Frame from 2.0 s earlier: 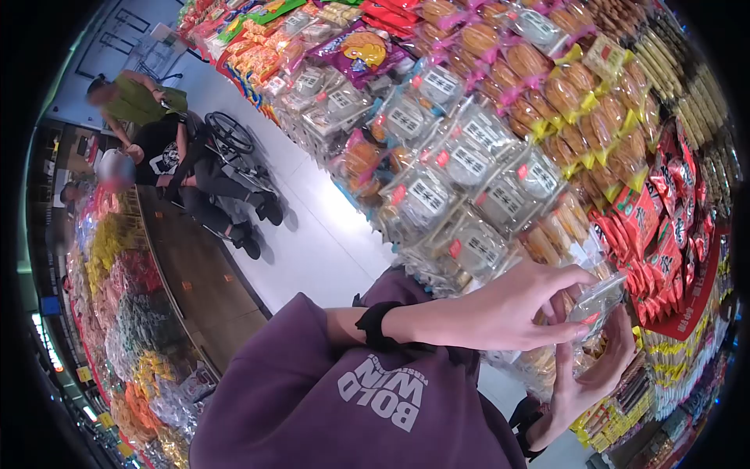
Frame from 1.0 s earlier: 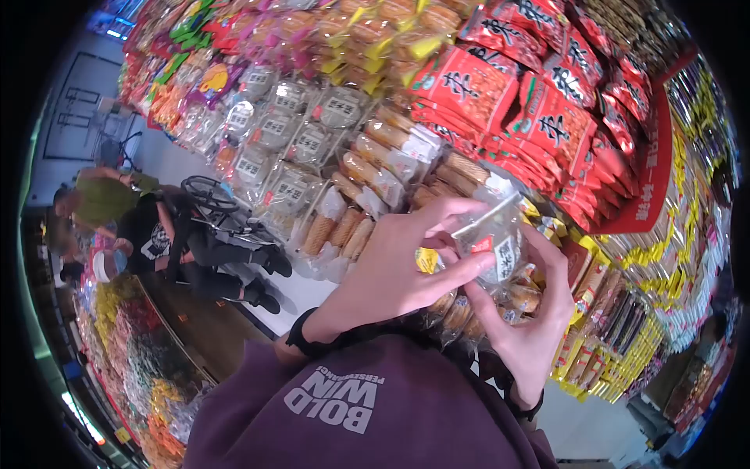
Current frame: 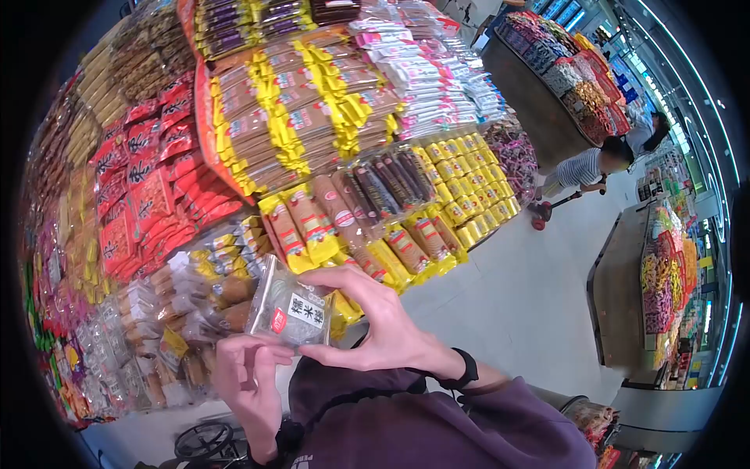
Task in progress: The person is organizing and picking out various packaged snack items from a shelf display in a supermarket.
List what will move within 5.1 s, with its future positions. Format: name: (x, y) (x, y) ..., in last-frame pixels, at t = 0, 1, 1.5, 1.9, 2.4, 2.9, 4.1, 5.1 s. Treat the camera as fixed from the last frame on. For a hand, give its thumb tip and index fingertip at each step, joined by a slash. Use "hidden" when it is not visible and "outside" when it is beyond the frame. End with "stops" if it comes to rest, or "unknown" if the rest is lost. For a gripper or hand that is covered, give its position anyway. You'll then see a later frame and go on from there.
clear mochi packet with white label: (293, 308) (561, 162) (539, 122) (527, 99) (521, 99) (503, 100) (513, 97) (518, 98)
left hand: (267, 345)/(262, 338) (563, 170)/(557, 170) (549, 132)/(543, 135) (534, 106)/(529, 109) (525, 104)/(517, 106) (520, 116)/(512, 117) (520, 104)/(510, 106) (525, 102)/(522, 103)
right hand: (313, 350)/(309, 275) (564, 175)/(564, 154) (546, 133)/(539, 114) (535, 108)/(527, 90) (523, 97)/(512, 90) (506, 96)/(495, 91) (518, 96)/(505, 89) (519, 96)/(508, 101)

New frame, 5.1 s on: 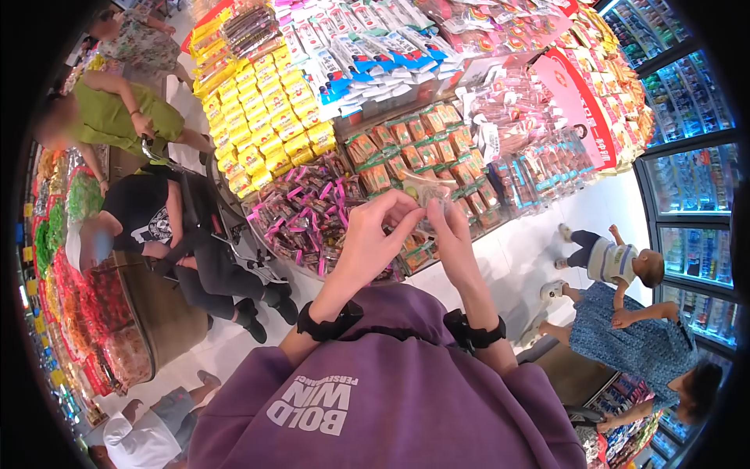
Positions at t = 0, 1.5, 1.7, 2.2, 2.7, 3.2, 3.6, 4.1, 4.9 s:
clear mochi packet with white label: (429, 199) (422, 189) (406, 191) (402, 182) (430, 181) (454, 169) (449, 164) (466, 170) (464, 162)
left hand: (418, 214)/(414, 207) (396, 197)/(387, 175) (391, 199)/(386, 179) (392, 195)/(386, 173) (412, 195)/(412, 166) (445, 180)/(432, 158) (444, 183)/(431, 167) (451, 184)/(452, 169) (457, 176)/(453, 172)
right hand: (434, 200)/(423, 187) (440, 188)/(438, 170) (421, 188)/(423, 170) (416, 179)/(422, 161) (439, 191)/(439, 166) (461, 171)/(464, 148) (459, 180)/(466, 143) (457, 174)/(465, 140) (463, 173)/(476, 129)

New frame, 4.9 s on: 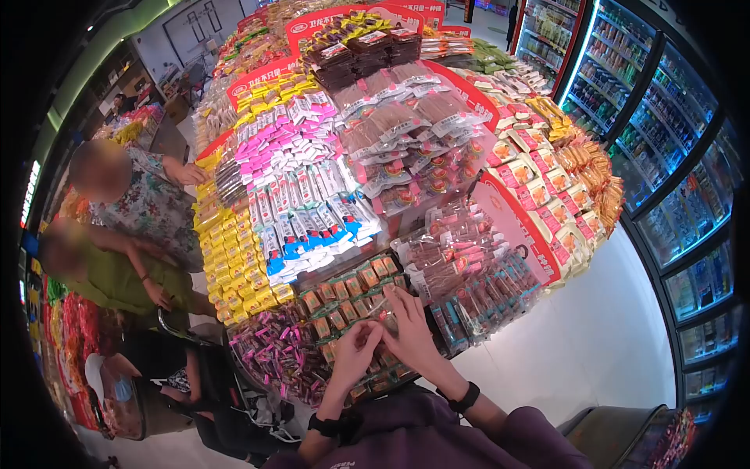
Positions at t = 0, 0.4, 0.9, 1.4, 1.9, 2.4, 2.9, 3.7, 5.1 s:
clear mochi packet with white label: (382, 317) (364, 318) (360, 336) (351, 339) (348, 340) (348, 341) (350, 339) (365, 337) (366, 337)
left hand: (376, 330)/(379, 324) (365, 324)/(366, 326) (357, 335)/(357, 335) (351, 337)/(352, 334) (347, 338)/(349, 336) (346, 340)/(348, 335) (349, 337)/(350, 332) (362, 343)/(361, 348) (344, 334)/(342, 325)
right hand: (381, 327)/(388, 289) (378, 330)/(374, 301) (442, 276)/(433, 266) (425, 265)/(420, 260) (392, 248)/(398, 241) (406, 272)/(410, 263) (417, 282)/(420, 271) (367, 349)/(371, 327) (368, 343)/(376, 315)

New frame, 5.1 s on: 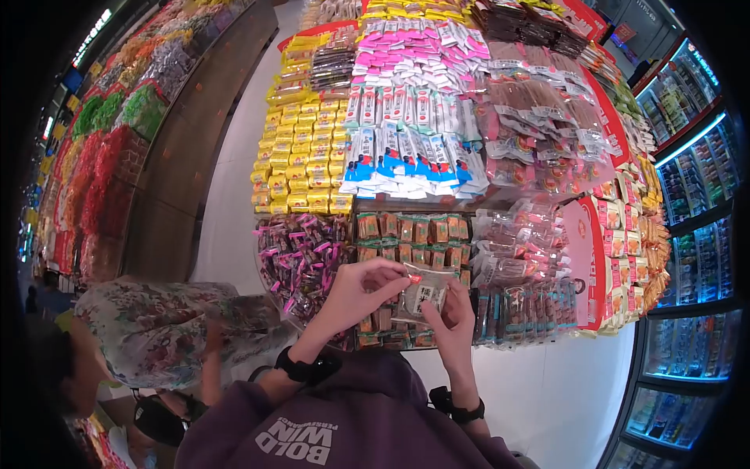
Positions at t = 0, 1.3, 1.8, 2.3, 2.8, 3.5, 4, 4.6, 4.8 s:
clear mochi packet with white label: (424, 295) (427, 264) (426, 264) (415, 266) (348, 249) (353, 251) (284, 203) (277, 186) (250, 145)
left hand: (405, 284)/(405, 271) (278, 232)/(272, 227) (281, 238)/(276, 227) (245, 233)/(249, 224) (240, 212)/(243, 211) (243, 182)/(245, 183) (248, 140)/(259, 143) (258, 122)/(264, 116) (249, 106)/(255, 102)
right hand: (424, 304)/(442, 277) (426, 273)/(447, 253) (426, 273)/(444, 250) (414, 274)/(434, 251) (346, 258)/(370, 234) (348, 259)/(378, 241) (278, 209)/(306, 191) (263, 191)/(294, 184) (240, 149)/(260, 142)

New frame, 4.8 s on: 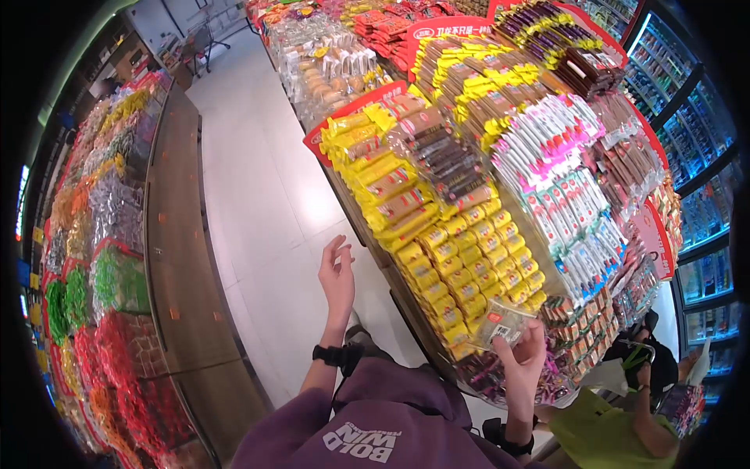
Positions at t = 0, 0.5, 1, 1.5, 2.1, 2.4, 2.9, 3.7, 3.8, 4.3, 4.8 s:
clear mochi packet with white label: (502, 328) (328, 189) (297, 113) (290, 69) (272, 36) (278, 32) (289, 33) stops
left hand: (344, 249)/(342, 237) (297, 182)/(308, 184) (281, 113)/(290, 96) (274, 64)/(277, 65) (264, 34)/(263, 39) (274, 27)/(274, 32) (277, 31)/(280, 27) (275, 37)/(281, 31) stops
right hand: (492, 339)/(514, 319) (309, 184)/(329, 172) (285, 110)/(295, 95) (280, 63)/(297, 52) (258, 36)/(266, 25) (266, 32)/(275, 21) (279, 35)/(283, 29) (297, 20)/(306, 14) (302, 22)/(309, 17) (300, 20)/(303, 21) (287, 21)/(292, 19)

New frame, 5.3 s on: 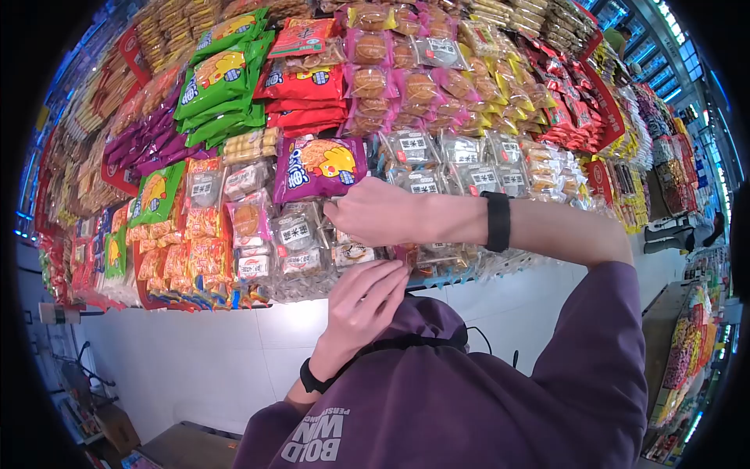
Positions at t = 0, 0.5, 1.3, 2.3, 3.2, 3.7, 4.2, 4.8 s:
clear mochi packet with white label: (342, 225) (352, 218) (491, 225) (446, 259) (491, 324) (525, 299) (542, 251) (530, 237)
left hand: (399, 278)/(400, 269) (358, 257)/(344, 226) (503, 264)/(503, 223) (443, 243)/(444, 241) (482, 340)/(471, 317) (543, 313)/(535, 292) (539, 262)/(522, 240) (533, 248)/(513, 229)
right hand: (355, 223)/(344, 208) (385, 263)/(365, 237) (471, 139)/(469, 131) (490, 264)/(483, 235) (505, 339)/(508, 302) (529, 290)/(510, 271) (559, 257)/(561, 233) (553, 261)/(551, 216)

